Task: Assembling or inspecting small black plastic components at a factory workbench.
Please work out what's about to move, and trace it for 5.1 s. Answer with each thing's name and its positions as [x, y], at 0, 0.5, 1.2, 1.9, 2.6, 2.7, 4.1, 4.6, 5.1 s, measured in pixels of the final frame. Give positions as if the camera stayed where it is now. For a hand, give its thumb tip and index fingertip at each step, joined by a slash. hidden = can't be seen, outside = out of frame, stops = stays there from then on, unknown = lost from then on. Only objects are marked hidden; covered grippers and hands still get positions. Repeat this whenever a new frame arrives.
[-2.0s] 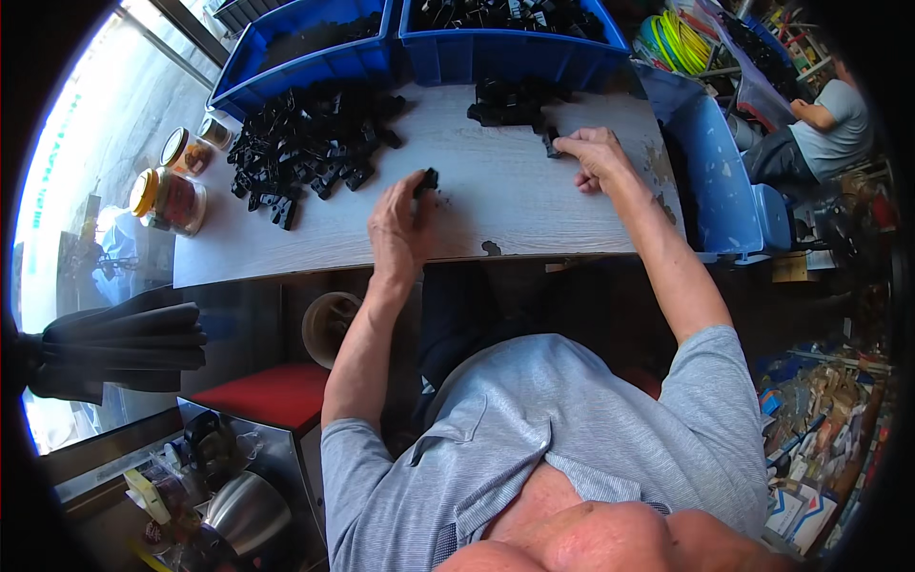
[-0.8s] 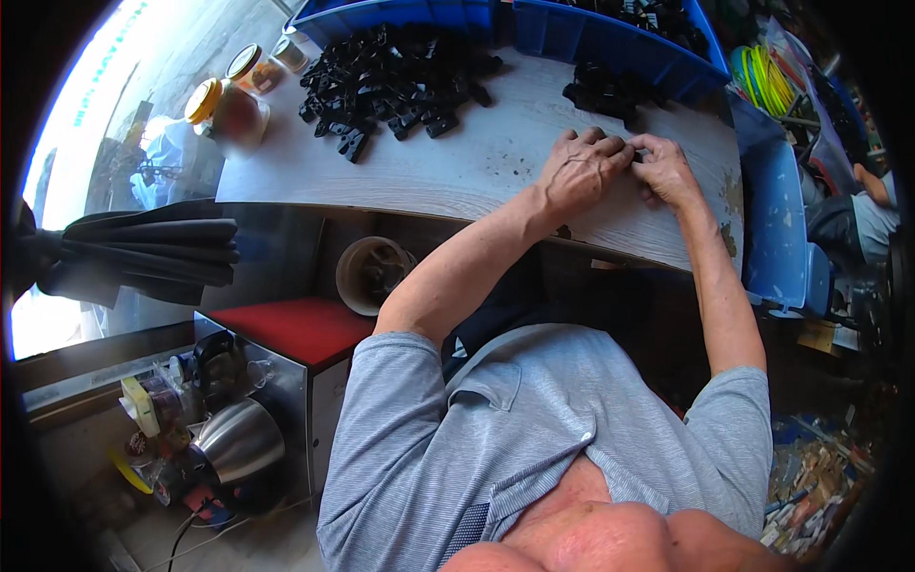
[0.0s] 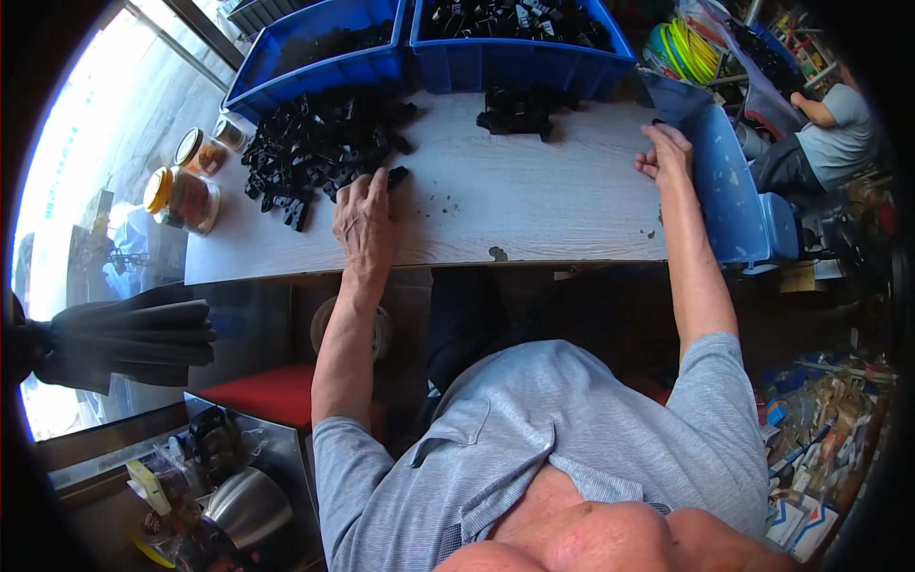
black plastic insert: [396, 176] [419, 165] [426, 161] [504, 165] hidden hidden hidden hidden hidden
black plastic housing: hidden hidden [570, 131] [561, 150] [565, 161] [565, 163] hidden hidden hidden
black plastic insert: hidden hidden hidden hidden hidden hidden [365, 197] [386, 207] [397, 199]
black plastic housing: hidden hidden hidden hidden hidden hidden [549, 129] [553, 134] [567, 142]
left hand: [385, 191]/[380, 169] [409, 164]/[396, 167] [418, 177]/[418, 154] [494, 176]/[497, 156] [542, 180]/[556, 157] [542, 180]/[556, 158] [360, 211]/[354, 192] [377, 217]/[376, 201] [390, 210]/[386, 192]
right hand: [642, 125]/[646, 125] [568, 102]/[576, 96] [574, 134]/[580, 134] [560, 161]/[565, 147] [558, 174]/[547, 160] [559, 174]/[549, 159] [559, 126]/[574, 123] [557, 132]/[562, 135] [563, 153]/[573, 138]

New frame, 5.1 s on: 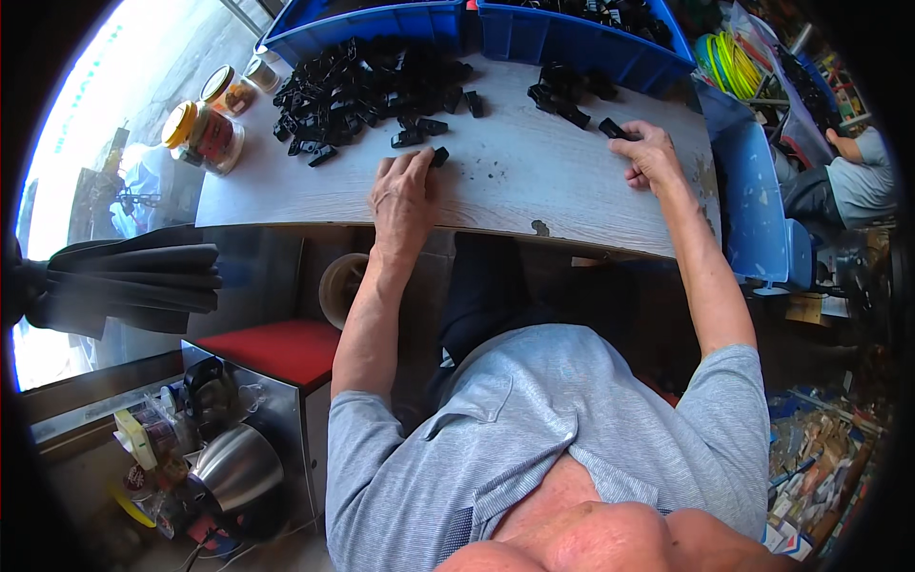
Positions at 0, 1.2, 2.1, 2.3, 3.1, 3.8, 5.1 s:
black plastic housing: [615, 130] [588, 155] hidden hidden hidden hidden hidden
black plastic insert: hidden hidden [468, 145] [465, 166] [499, 139] [529, 152] hidden
black plastic housing: [573, 114] [573, 114] [573, 114] [566, 111] [543, 136] [539, 152] [546, 150]
left hand: [430, 168]/[428, 149] [471, 150]/[475, 120] [470, 143]/[472, 129] [451, 151]/[451, 140] [501, 154]/[499, 135] [520, 162]/[532, 146] [465, 145]/[461, 120]
right hand: [610, 140]/[620, 128] [590, 166]/[594, 157] [597, 118]/[603, 117] [574, 115]/[582, 112] [549, 144]/[552, 145] [538, 162]/[540, 153] [544, 162]/[552, 150]

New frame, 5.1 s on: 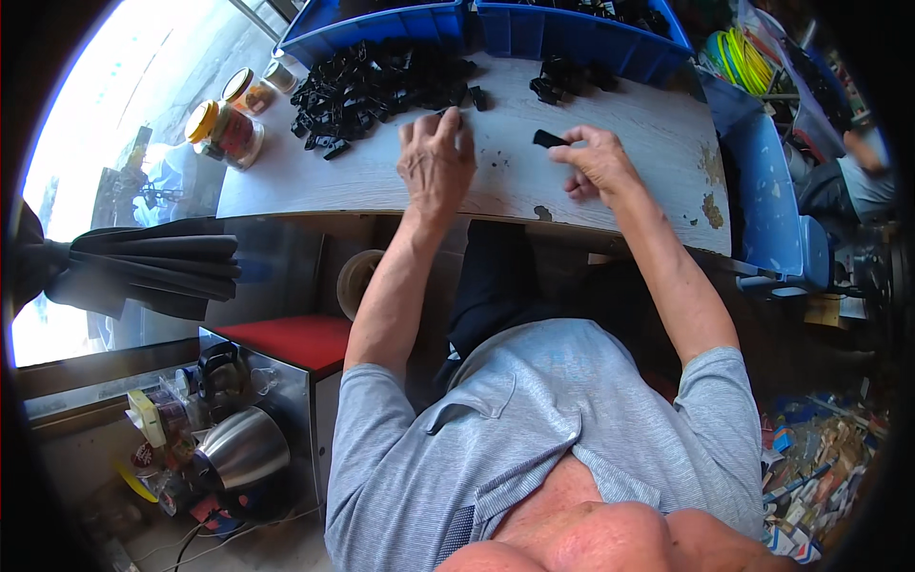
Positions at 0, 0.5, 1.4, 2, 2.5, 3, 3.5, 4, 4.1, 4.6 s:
black plastic insert: hidden [460, 131] [482, 140] [504, 153] [491, 141] [539, 142] hidden hidden hidden hidden
black plastic housing: [545, 92] [545, 92] [545, 92] [530, 84] [540, 127] [549, 140] [551, 144] [596, 123] [645, 108] [698, 106]
black plastic insert: hidden [443, 122] [443, 122] [443, 122] [443, 122] [443, 122] [443, 122] [447, 122] [449, 119] [462, 125]
left hand: [472, 138]/[468, 114] [448, 151]/[456, 126] [491, 155]/[489, 144] [502, 167]/[498, 158] [492, 157]/[492, 138] [531, 143]/[543, 129] [525, 161]/[546, 134] [445, 119]/[437, 104] [445, 123]/[437, 114] [462, 134]/[454, 125]
right hand: [550, 152]/[559, 142] [673, 127]/[677, 128] [539, 102]/[546, 104] [520, 97]/[540, 85] [545, 135]/[555, 128] [555, 155]/[550, 142] [549, 156]/[543, 140] [597, 133]/[605, 127] [644, 117]/[650, 116] [595, 82]/[609, 96]

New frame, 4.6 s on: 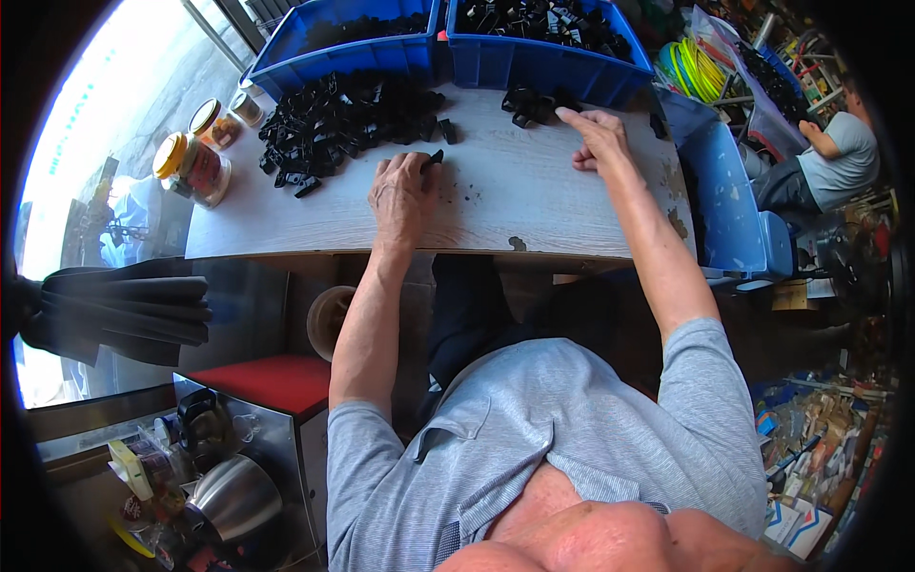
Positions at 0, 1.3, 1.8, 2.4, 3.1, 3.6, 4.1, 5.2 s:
black plastic insert: [433, 159] [445, 162] [445, 162] [445, 162] [447, 159] [556, 189] [559, 192] hidden
black plastic housing: hidden hidden hidden [556, 161] [552, 156] [565, 195] [566, 193] hidden
black plastic housing: hidden [563, 165] [550, 166] [534, 168] stops
left hand: [432, 167]/[424, 158] [547, 179]/[539, 153] [572, 189]/[562, 170] [506, 165]/[512, 137] [440, 170]/[442, 151] [536, 196]/[548, 179] [544, 199]/[562, 182] [464, 153]/[459, 144]
right hand: [560, 110]/[573, 122] [575, 151]/[577, 160] [564, 155]/[570, 168] [568, 156]/[574, 165] [558, 170]/[564, 155] [568, 206]/[565, 192] [568, 206]/[562, 192] [642, 160]/[644, 161]

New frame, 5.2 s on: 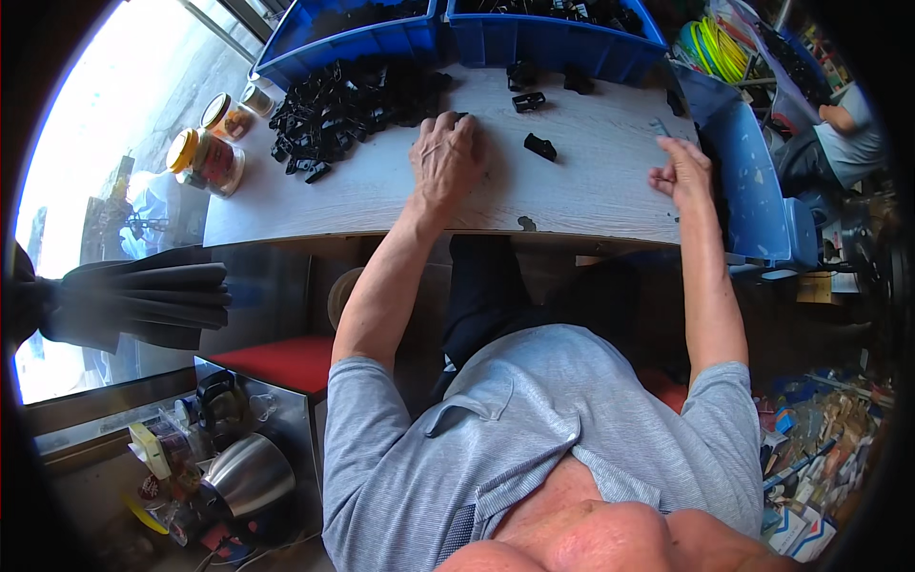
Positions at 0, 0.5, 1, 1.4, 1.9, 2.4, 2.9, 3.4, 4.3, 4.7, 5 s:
black plastic insert: [460, 117] [479, 121] [483, 144] [522, 152] hidden hidden hidden hidden hidden hidden hidden
black plastic housing: [529, 102] [529, 102] [529, 102] [529, 102] [529, 102] [529, 102] [529, 102] [529, 102] [532, 115] [530, 137] [522, 142]
black plastic insert: hidden hidden hidden hidden hidden hidden [429, 138] [464, 134] [484, 137] [493, 138] [495, 136]
left hand: [474, 133]/[468, 124] [481, 128]/[485, 111] [475, 154]/[476, 143] [512, 163]/[515, 141] [525, 178]/[539, 155] [427, 127]/[412, 118] [436, 158]/[432, 137] [452, 150]/[451, 123] [481, 124]/[481, 114] [490, 145]/[493, 129] [486, 147]/[491, 132]
right hand: [659, 138]/[662, 139] [578, 152]/[586, 140] [549, 148]/[553, 152] [550, 163]/[548, 145] [552, 169]/[548, 152] [560, 158]/[568, 147] [651, 121]/[660, 119] [541, 113]/[552, 92] [534, 124]/[540, 114] [539, 150]/[539, 136] [534, 156]/[533, 140]

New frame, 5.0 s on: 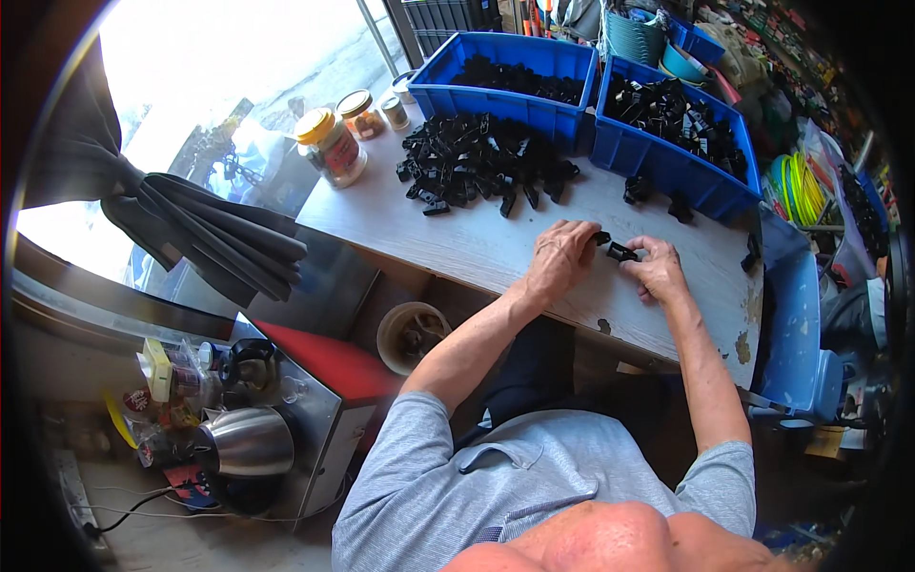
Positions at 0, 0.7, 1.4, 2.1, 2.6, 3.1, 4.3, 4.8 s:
black plastic housing: [622, 252] [635, 255] [636, 257] [645, 259] [741, 255] hidden hidden hidden
black plastic insert: hidden hidden hidden hidden [521, 216] [537, 224] [653, 249] hidden
black plastic housing: hidden hidden hidden [679, 208] [679, 208] [680, 210] [665, 249] [663, 253]
left hand: [590, 244]/[598, 232] [606, 264]/[630, 248] [606, 271]/[630, 248] [502, 205]/[499, 192] [495, 205]/[499, 192] [528, 238]/[543, 216] [644, 248]/[658, 235] [638, 259]/[657, 245]
right hand: [625, 265]/[627, 249] [624, 270]/[622, 252] [622, 270]/[619, 256] [637, 266]/[643, 258] [741, 248]/[742, 250] [684, 214]/[691, 213] [655, 258]/[653, 243] [652, 263]/[650, 250]

